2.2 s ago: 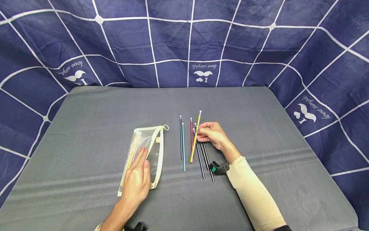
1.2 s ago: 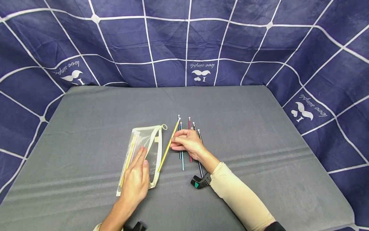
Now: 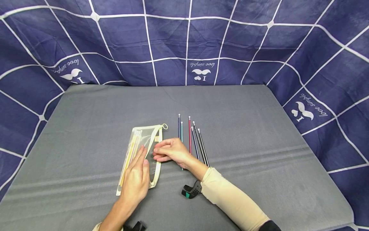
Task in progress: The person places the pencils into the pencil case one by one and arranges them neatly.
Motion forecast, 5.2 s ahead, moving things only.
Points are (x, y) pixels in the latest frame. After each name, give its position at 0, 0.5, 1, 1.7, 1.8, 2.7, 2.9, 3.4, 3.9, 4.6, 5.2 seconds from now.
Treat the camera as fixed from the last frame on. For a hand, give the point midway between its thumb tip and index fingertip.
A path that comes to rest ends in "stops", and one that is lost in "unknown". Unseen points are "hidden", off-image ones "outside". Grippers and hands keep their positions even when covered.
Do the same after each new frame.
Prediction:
black pencil: (204, 153) (204, 153) (204, 153) (204, 153) (204, 153) (204, 153) (204, 153) (202, 155) (205, 156) (208, 160) (210, 159)
right hand: (150, 151) (153, 149) (159, 145) (177, 138) (180, 136) (201, 135) (202, 139) (202, 146) (202, 147) (206, 147) (207, 146)

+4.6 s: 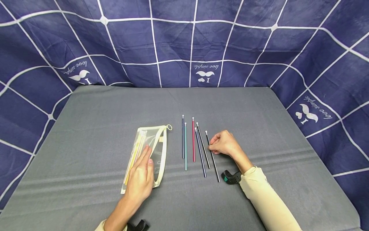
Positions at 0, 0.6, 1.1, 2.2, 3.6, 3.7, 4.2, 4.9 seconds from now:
black pencil: (213, 156) (214, 155) (215, 153) (204, 146) (174, 146) (172, 147) (164, 152) hidden
right hand: (209, 148) (210, 147) (211, 145) (203, 138) (178, 138) (176, 139) (166, 145) (158, 148)

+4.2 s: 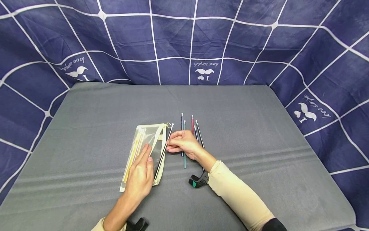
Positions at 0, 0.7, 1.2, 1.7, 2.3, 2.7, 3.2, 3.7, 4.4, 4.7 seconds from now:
right hand: (165, 143) (157, 146) (158, 145) (163, 144) (172, 142) (178, 140) (187, 137) (200, 131) (199, 139) (200, 140)

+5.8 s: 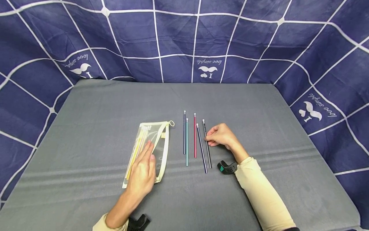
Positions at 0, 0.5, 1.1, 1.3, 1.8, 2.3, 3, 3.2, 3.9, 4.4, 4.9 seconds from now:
black pencil: (207, 144) (208, 141) (206, 139) (203, 138) (195, 139) (182, 139) (167, 145) (165, 148) (158, 145) stops
right hand: (204, 140) (206, 137) (205, 134) (203, 133) (195, 134) (183, 135) (167, 141) (164, 144) (159, 146) (160, 145) (164, 143)

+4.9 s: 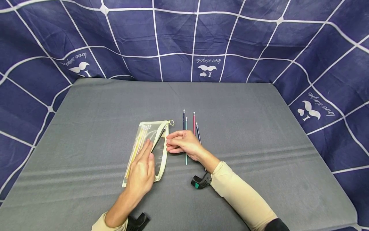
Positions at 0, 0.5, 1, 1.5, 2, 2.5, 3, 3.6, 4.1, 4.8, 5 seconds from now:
dark blue pencil: (201, 147) (201, 147) (201, 147) (201, 147) (201, 147) (201, 147) (202, 148) (204, 148) (204, 145) (193, 141) (187, 140)
right hand: (163, 142) (168, 140) (174, 138) (183, 137) (193, 135) (198, 138) (198, 142) (200, 142) (202, 138) (192, 134) (187, 134)

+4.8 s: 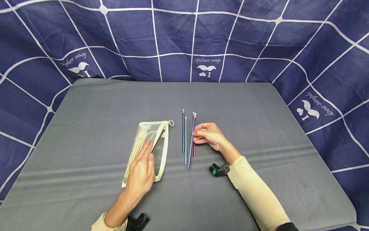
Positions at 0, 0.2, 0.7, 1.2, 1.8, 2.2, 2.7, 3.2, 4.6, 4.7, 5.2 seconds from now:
dark blue pencil: (192, 141) (186, 139) (170, 144) (162, 147) (156, 148) hidden hidden hidden hidden hidden hidden
right hand: (192, 134) (187, 133) (171, 138) (162, 144) (155, 146) (155, 146) (159, 144) (165, 141) (190, 133) stops

